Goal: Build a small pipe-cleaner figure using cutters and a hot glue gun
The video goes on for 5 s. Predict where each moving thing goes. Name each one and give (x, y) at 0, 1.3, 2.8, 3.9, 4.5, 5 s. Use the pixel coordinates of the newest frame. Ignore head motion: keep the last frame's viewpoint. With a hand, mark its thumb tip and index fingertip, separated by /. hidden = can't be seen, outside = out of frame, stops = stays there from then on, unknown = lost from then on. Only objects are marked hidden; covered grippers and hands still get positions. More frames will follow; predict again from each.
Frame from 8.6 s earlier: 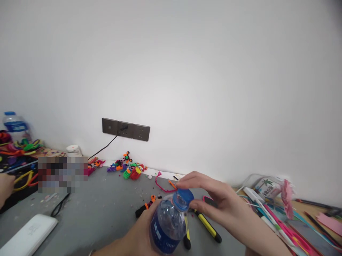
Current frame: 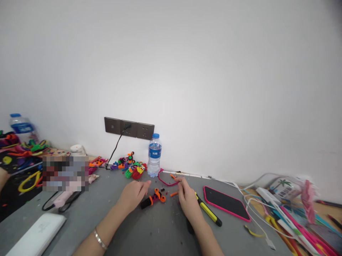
orange and black pipe-cleaner figure: (153, 198) (162, 188) (157, 181) (169, 211) (175, 214) (175, 214)
magenta pipe cleaner: (165, 183) (165, 183) (165, 183) (165, 184) (168, 168) (164, 174)
left hand: (149, 181)/(145, 197) (152, 193)/(150, 191) (152, 185)/(152, 181) (151, 205)/(159, 204) (153, 184)/(154, 176) (156, 182)/(158, 186)
right hand: (179, 183)/(175, 183) (175, 183)/(170, 184) (176, 195)/(170, 188) (177, 190)/(170, 190) (183, 181)/(183, 180) (180, 183)/(176, 180)

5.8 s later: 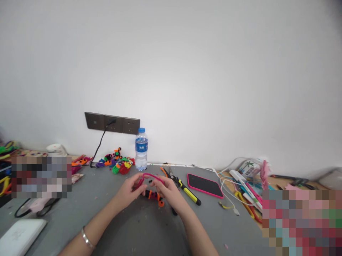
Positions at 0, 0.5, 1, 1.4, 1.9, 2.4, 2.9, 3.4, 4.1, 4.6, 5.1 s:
magenta pipe cleaner: (147, 176) (155, 165) (161, 159) (155, 161) (153, 159) (155, 174) (154, 183) (160, 194) (157, 196) (158, 188) (156, 185)
left hand: (146, 184)/(149, 178) (132, 169)/(139, 170) (145, 180)/(150, 174) (147, 182)/(149, 181) (143, 174)/(141, 174) (154, 191)/(158, 194) (155, 198)/(155, 205) (154, 222)/(156, 224) (154, 220)/(156, 223) (155, 208)/(154, 211) (156, 204)/(156, 208)
right hand: (154, 179)/(151, 188) (173, 168)/(171, 168) (168, 169)/(165, 170) (164, 172)/(160, 171) (159, 176)/(158, 175) (154, 179)/(154, 177) (154, 183)/(151, 185) (171, 180)/(166, 182) (161, 178)/(159, 175) (162, 177)/(166, 173) (154, 190)/(155, 188)

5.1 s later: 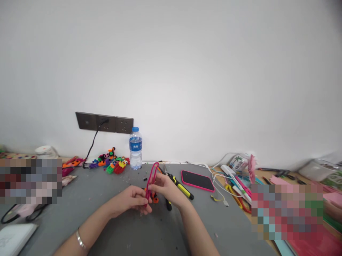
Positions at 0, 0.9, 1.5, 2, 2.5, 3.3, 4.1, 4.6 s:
magenta pipe cleaner: (150, 183) (149, 187) (150, 192) (147, 200) (144, 194) (132, 175) (129, 170) (127, 168)
yellow and black cutters: (176, 186) (176, 186) (176, 186) (176, 186) (176, 186) (174, 184) (177, 174) (172, 174)
left hand: (150, 201)/(151, 205) (150, 197)/(152, 204) (147, 198)/(145, 211) (148, 211)/(145, 216) (149, 202)/(147, 202) (138, 173)/(133, 185) (134, 171)/(132, 181) (130, 172)/(129, 178)
right hand: (148, 188)/(149, 186) (144, 191)/(146, 192) (159, 174)/(160, 179) (153, 175)/(152, 186) (151, 176)/(149, 186) (169, 186)/(174, 175) (171, 169)/(174, 167) (168, 170)/(165, 175)

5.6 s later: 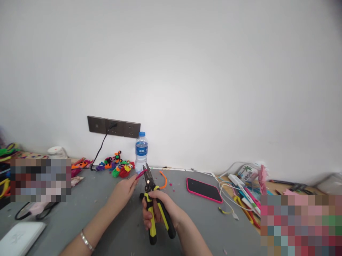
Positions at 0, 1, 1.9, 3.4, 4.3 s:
yellow and black cutters: (154, 199) (179, 187) (185, 200) stops
orange pipe cleaner: (165, 182) (165, 182) (164, 182) (151, 186) (150, 185)
right hand: (150, 193)/(146, 207) (172, 182)/(178, 188) (167, 187)/(161, 185) (161, 180)/(161, 184) (158, 182)/(155, 184)

